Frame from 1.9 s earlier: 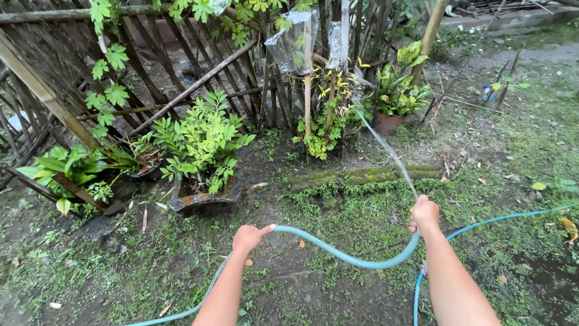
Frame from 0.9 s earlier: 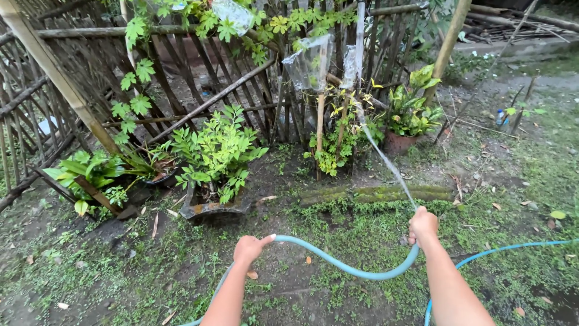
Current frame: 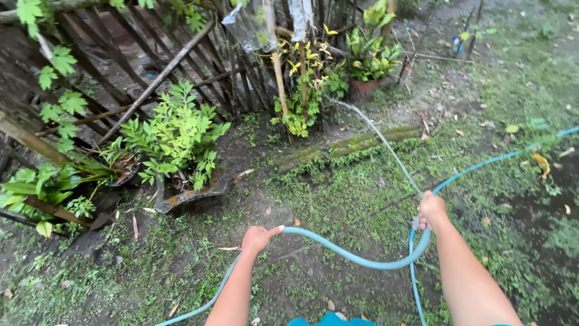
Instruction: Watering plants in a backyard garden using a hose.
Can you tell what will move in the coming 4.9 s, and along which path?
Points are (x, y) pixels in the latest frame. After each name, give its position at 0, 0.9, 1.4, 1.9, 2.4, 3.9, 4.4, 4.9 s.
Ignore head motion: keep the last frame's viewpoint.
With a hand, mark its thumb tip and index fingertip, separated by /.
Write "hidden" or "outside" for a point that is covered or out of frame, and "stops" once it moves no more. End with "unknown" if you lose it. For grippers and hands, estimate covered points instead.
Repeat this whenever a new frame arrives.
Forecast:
light blue garden hose: (353, 258) (409, 253) (461, 215) (444, 185) (448, 163) (450, 140) (445, 143) (442, 143)
left hand: (284, 229)/(266, 243) (339, 221)/(320, 235) (388, 198)/(371, 212) (386, 177)/(370, 192) (387, 163)/(376, 178) (382, 139)/(372, 156) (378, 139)/(372, 153) (374, 141)/(368, 153)
right hand: (425, 194)/(421, 207) (460, 184)/(457, 201) (509, 147)/(507, 156) (464, 120)/(467, 140) (458, 103)/(463, 115) (458, 77)/(463, 86) (452, 83)/(456, 93) (451, 83)/(454, 93)

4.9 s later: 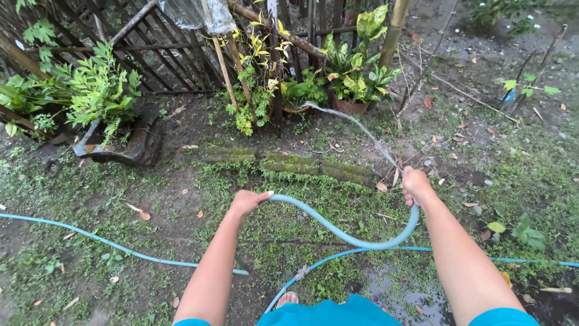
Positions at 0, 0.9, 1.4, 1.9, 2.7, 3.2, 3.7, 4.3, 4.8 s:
left hand: (272, 195)/(257, 206) (272, 189)/(258, 200) (272, 188)/(258, 199) (271, 189)/(259, 200) (272, 191)/(259, 201) (272, 191)/(258, 202) (273, 190)/(260, 201) (275, 187)/(263, 197) (288, 184)/(271, 192)
right hand: (409, 169)/(405, 183) (407, 170)/(408, 179) (412, 167)/(409, 180) (414, 167)/(411, 179) (411, 168)/(407, 180) (410, 168)/(407, 180) (410, 165)/(408, 178) (425, 171)/(421, 181) (445, 180)/(439, 189)

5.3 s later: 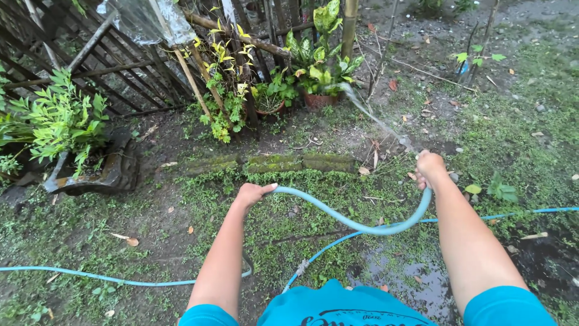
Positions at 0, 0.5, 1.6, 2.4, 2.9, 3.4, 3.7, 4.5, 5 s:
light blue garden hose: (351, 224) (354, 232) (367, 275) (418, 318) outside outside outside outside (424, 318)
left hand: (276, 188)/(262, 197) (278, 200)/(261, 207) (280, 254)/(263, 255) (308, 295)/(290, 296) (331, 309)/(303, 313) (325, 317)/(299, 321) (320, 315)/(295, 322) outside (331, 302)/(296, 320)
right hand: (419, 155)/(416, 168) (425, 163)/(422, 176) (455, 199)/(450, 214) (524, 228)/(521, 249) (545, 245)/(538, 266) (534, 251)/(528, 267) (524, 246)/(517, 264) (414, 206)/(418, 224) (492, 210)/(488, 228)

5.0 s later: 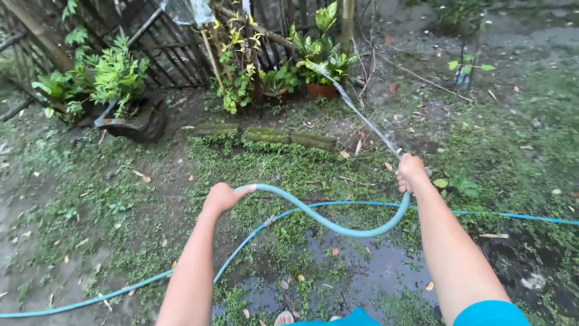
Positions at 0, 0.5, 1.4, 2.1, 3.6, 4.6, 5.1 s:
left hand: (254, 189)/(229, 203) (260, 178)/(234, 189) (259, 176)/(234, 186) (257, 177)/(233, 189) (260, 177)/(236, 189) (262, 179)/(236, 190) (261, 184)/(237, 194)

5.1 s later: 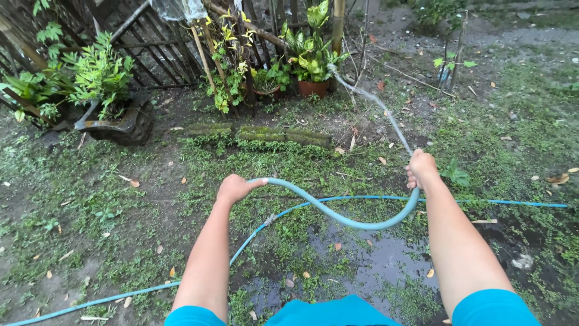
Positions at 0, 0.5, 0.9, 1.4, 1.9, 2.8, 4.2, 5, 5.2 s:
light blue garden hose: (336, 216) (337, 218) (343, 226) (352, 255) (355, 267) (358, 270) (362, 269) stops
left hand: (266, 183)/(241, 195) (268, 185)/(245, 197) (273, 188)/(249, 200) (287, 210)/(264, 218) (292, 219)/(266, 226) (293, 220)/(267, 227) stops
right hand: (415, 153)/(410, 166) (416, 152)/(411, 166) (422, 161)/(416, 174) (444, 208)/(439, 219) (450, 219)/(442, 233) (455, 219)/(446, 234) (456, 220)/(450, 233) stops

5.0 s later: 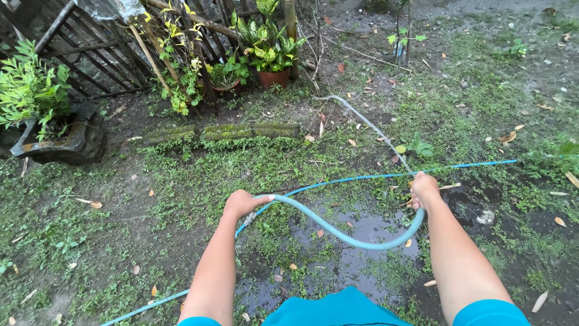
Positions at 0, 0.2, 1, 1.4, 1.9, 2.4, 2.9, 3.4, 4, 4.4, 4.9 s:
light blue garden hose: (340, 235) (341, 236) (341, 236) (341, 235) (341, 233) (346, 241) (367, 271) (373, 277) stops
left hand: (272, 200)/(247, 211) (273, 200)/(248, 211) (272, 201)/(248, 212) (272, 201)/(248, 212) (274, 201)/(250, 212) (280, 202)/(255, 212) (311, 210)/(284, 212) (320, 210)/(292, 211) stops
right hand: (417, 175)/(413, 187) (419, 175)/(414, 188) (418, 176)/(415, 188) (421, 177)/(416, 185) (423, 174)/(416, 186) (433, 189)/(428, 201) (476, 255)/(471, 255) (485, 265)/(479, 267) (485, 264)/(479, 263) (489, 262)/(481, 268) (488, 265)/(481, 268)

